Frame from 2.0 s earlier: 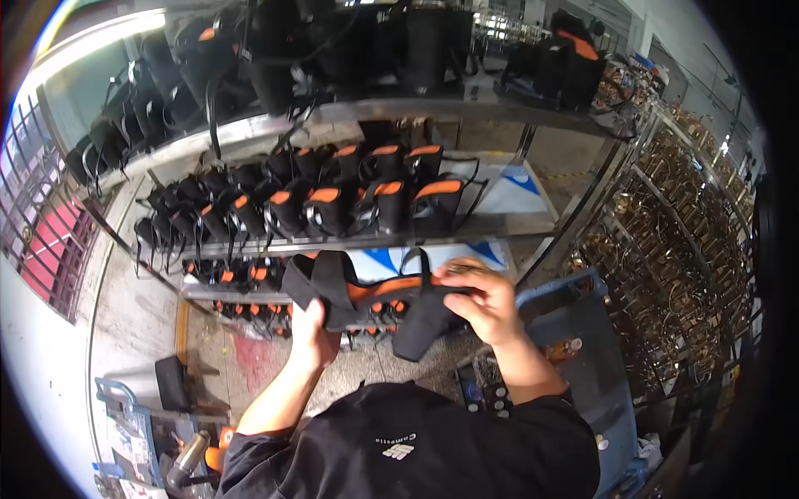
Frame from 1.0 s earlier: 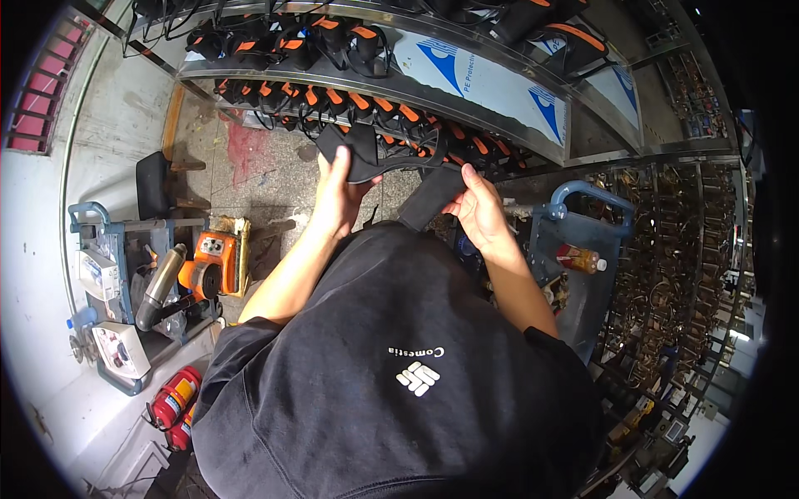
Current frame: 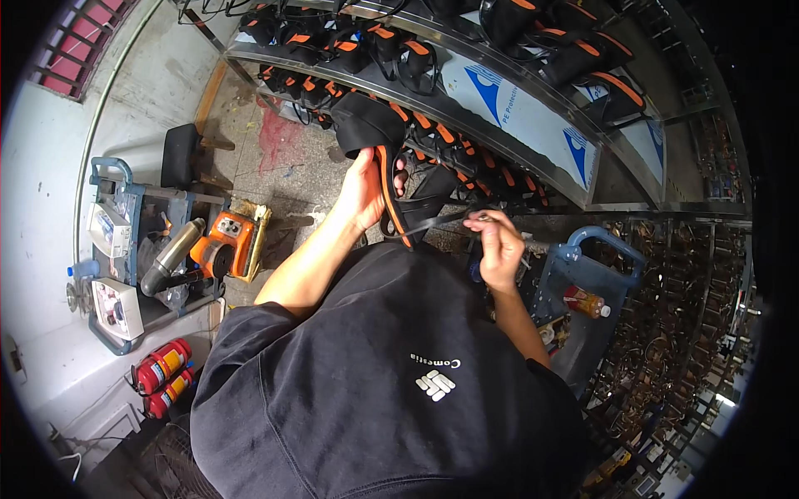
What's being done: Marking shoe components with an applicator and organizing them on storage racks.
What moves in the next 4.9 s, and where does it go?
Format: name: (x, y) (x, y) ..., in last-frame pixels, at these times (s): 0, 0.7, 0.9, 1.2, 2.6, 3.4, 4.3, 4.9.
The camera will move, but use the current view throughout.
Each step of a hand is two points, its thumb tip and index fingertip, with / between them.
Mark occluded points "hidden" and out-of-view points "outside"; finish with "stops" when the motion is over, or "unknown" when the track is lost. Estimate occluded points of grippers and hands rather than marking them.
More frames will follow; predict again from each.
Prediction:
black block-heel sandal with orange insole: (387, 168) (416, 174) (423, 180) (415, 181) (213, 214) (204, 235) (235, 208) (250, 208)
left hand: (366, 145)/(395, 143) (401, 153)/(417, 148) (423, 167)/(426, 153) (401, 191)/(383, 158) (196, 223)/(211, 212) (194, 239)/(204, 228) (223, 213)/(237, 202) (234, 218)/(248, 206)
right hand: (474, 232)/(465, 224) (506, 195)/(508, 173) (484, 190)/(488, 154) (452, 202)/(451, 155) (374, 225)/(367, 217) (448, 288)/(448, 283) (336, 168)/(335, 163) (393, 111)/(392, 103)

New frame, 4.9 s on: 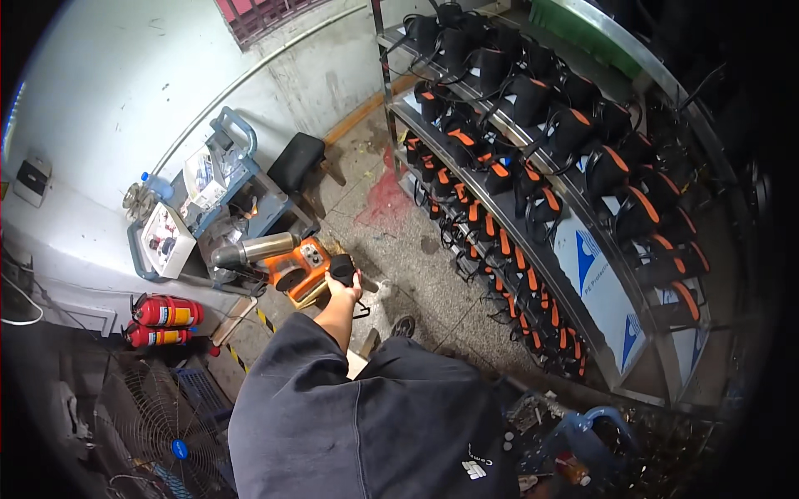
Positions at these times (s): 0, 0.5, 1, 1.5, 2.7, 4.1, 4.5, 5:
black block-heel sandal with orange insole: (342, 269) (331, 278) (322, 270) (316, 258) (451, 320) (481, 372) (484, 360) (465, 355)
wooden-handled hammer with wrapped head: hidden hidden hidden (505, 405) (506, 388) (518, 441) (537, 441) (528, 441)
left hand: (324, 269)/(341, 266) (315, 264)/(336, 266) (318, 265)/(328, 259) (300, 258)/(318, 254) (454, 322)/(468, 329) (483, 379)/(486, 385) (483, 353)/(502, 363) (480, 385)/(487, 363)
right hand: (502, 280)/(505, 272) (493, 461)/(501, 459) outside (514, 413)/(526, 407) (498, 371)/(497, 356) (501, 432)/(505, 424) (522, 428)/(527, 419) (514, 428)/(518, 419)

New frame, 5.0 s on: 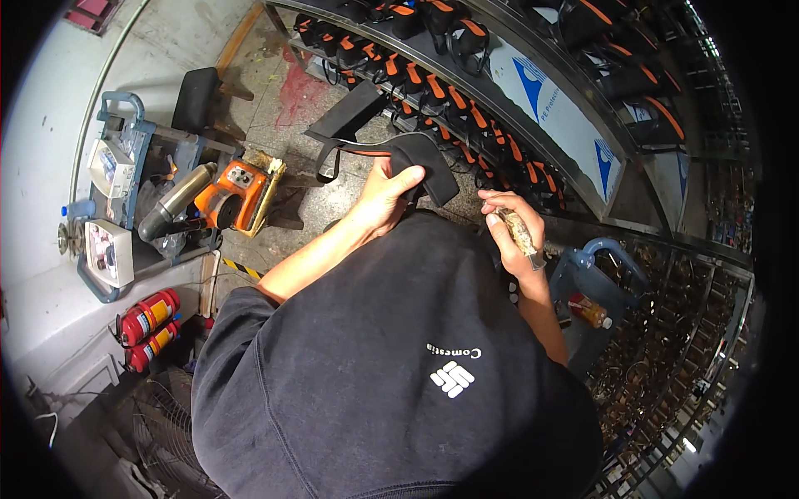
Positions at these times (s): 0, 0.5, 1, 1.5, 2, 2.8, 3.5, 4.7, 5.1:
black block-heel sandal with orange insole: (387, 143) (390, 148) (458, 182) (437, 141) (437, 144) (347, 126) (307, 126) hidden hidden
wooden-handled hammer with wrapped head: (517, 235) (524, 248) (522, 278) (510, 251) (517, 253) (430, 249) (381, 230) hidden hidden
left hand: (420, 174)/(422, 149) (428, 203)/(423, 170) (403, 149)/(423, 119) (421, 171)/(424, 154) (436, 192)/(438, 169) (288, 156)/(291, 138) (241, 139)/(246, 121) (670, 299)/(675, 289) (633, 280)/(635, 272)
right hand: (492, 222)/(489, 205) (499, 212)/(496, 200) (483, 190)/(471, 182) (484, 178)/(478, 173) (494, 177)/(485, 175) (401, 177)/(384, 174) (344, 180)/(346, 152) unknown

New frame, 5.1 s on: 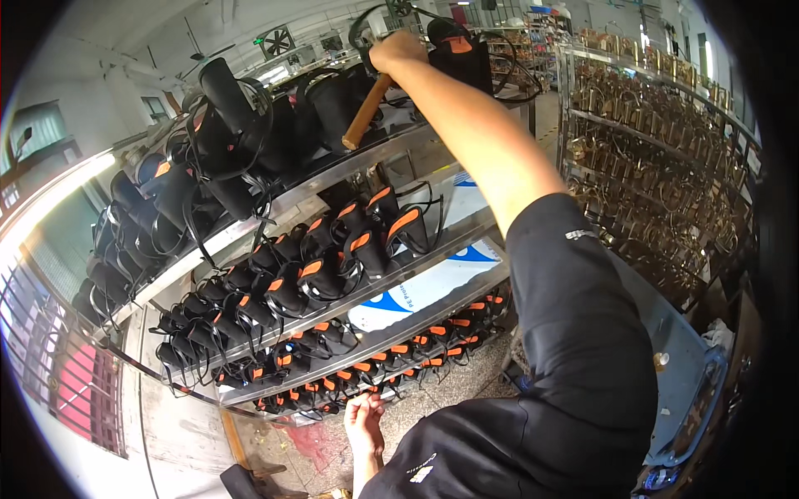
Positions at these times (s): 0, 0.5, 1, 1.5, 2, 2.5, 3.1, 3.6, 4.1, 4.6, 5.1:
black block-heel sandal with orange insole: (459, 60) (459, 60) (404, 69) (357, 273) (327, 404) (314, 424) (285, 451) (270, 494) stops
wooden-handled hammer with wrapped head: (371, 102) (459, 149) (451, 115) (474, 330) (398, 409) (376, 424) (348, 419) (355, 435) stops
left hand: (365, 403)/(367, 396) (353, 403)/(356, 398) (345, 406)/(350, 401) (316, 396)/(319, 377) (305, 420)/(306, 407) (288, 437)/(285, 427) (294, 463)/(293, 457) (268, 496)/(271, 493) stops
right hand: (377, 47)/(396, 48) (407, 73)/(421, 56) (442, 52)/(450, 37) (454, 272)/(441, 240) (360, 386)/(355, 376) (338, 402)/(335, 393) (326, 388)/(316, 405) (336, 407)/(334, 427) (334, 412)/(332, 432) stops

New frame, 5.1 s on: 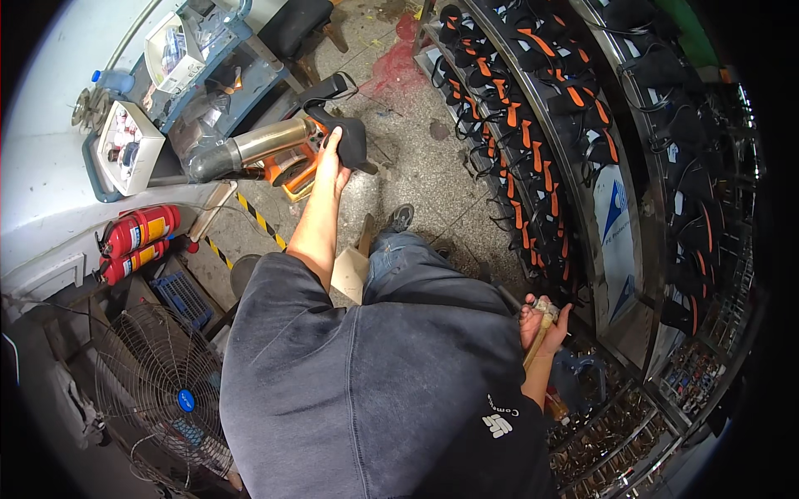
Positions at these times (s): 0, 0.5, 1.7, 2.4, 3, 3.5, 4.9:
black block-heel sandal with orange insole: (340, 125) (335, 122) (580, 267) (567, 291) (563, 283) (589, 296) (553, 282)
wooden-handled hammer with wrapped head: (539, 331) (540, 327) (586, 331) (575, 348) (582, 368) (583, 376) (556, 368)
left hand: (336, 131)/(344, 129) (331, 128)/(344, 128) (543, 317)/(563, 276) (535, 325)/(561, 289) (549, 305)/(559, 266) (550, 309)/(572, 294) (550, 274)/(562, 278)
right hand: (570, 303)/(544, 299) (563, 295)/(542, 292) (590, 299)/(592, 296) (577, 316)/(572, 313) (597, 337)/(594, 329) (614, 327)/(600, 330) (555, 334)/(569, 305)

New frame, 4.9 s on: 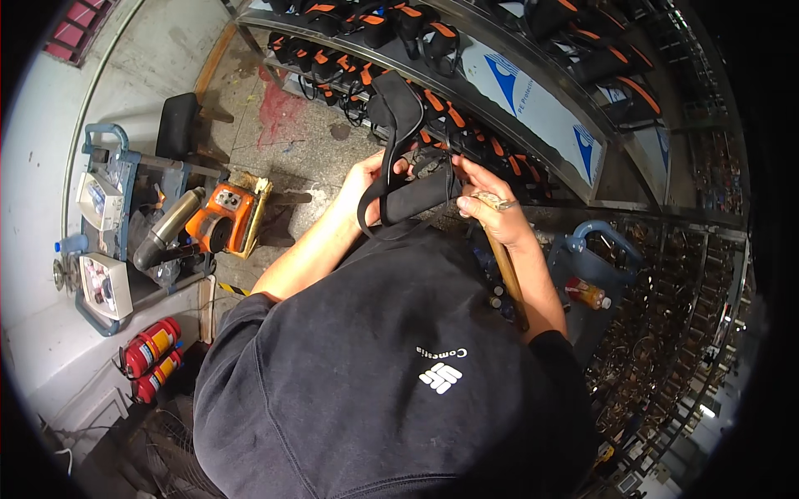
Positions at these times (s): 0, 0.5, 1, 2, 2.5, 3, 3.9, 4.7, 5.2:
black block-heel sandal with orange insole: (402, 156) (327, 143) (246, 153) (201, 174) (204, 174) (203, 174) (321, 112) (391, 144) (401, 152)
wooden-handled hammer with wrapped head: (497, 243) (484, 225) (439, 214) (396, 203) (401, 204) (403, 203) (352, 157) (427, 214) (448, 183)
left hand: (392, 151)/(409, 145) (315, 145)/(327, 144) (236, 158)/(240, 157) (193, 176)/(192, 167) (196, 176)/(198, 167) (195, 175)/(196, 168) (311, 120)/(329, 131) (381, 152)/(395, 174) (379, 154)/(391, 171)
right hand: (461, 207)/(451, 166) (489, 160)/(455, 153) (455, 158)/(413, 167) (411, 154)/(374, 172) (415, 156)/(379, 173) (415, 154)/(381, 171) (320, 154)/(312, 129) (389, 195)/(390, 178) (414, 171)/(407, 154)

